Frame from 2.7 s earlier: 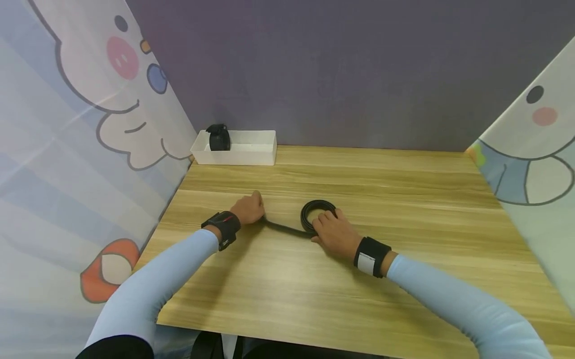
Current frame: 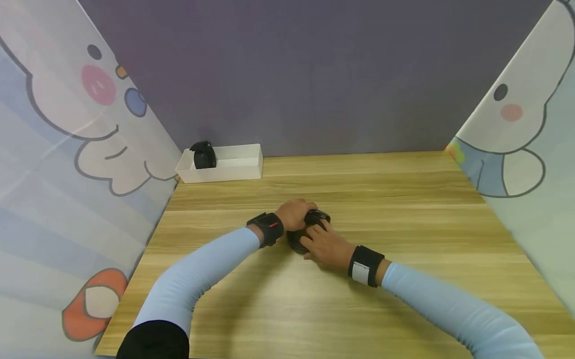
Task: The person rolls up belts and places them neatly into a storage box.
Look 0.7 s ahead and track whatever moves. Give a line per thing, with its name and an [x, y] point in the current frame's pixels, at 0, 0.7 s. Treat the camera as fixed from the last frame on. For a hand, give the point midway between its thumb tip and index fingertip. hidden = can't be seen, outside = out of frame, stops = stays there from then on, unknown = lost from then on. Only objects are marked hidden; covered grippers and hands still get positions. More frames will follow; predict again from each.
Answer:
right hand: [305, 255] [320, 209]

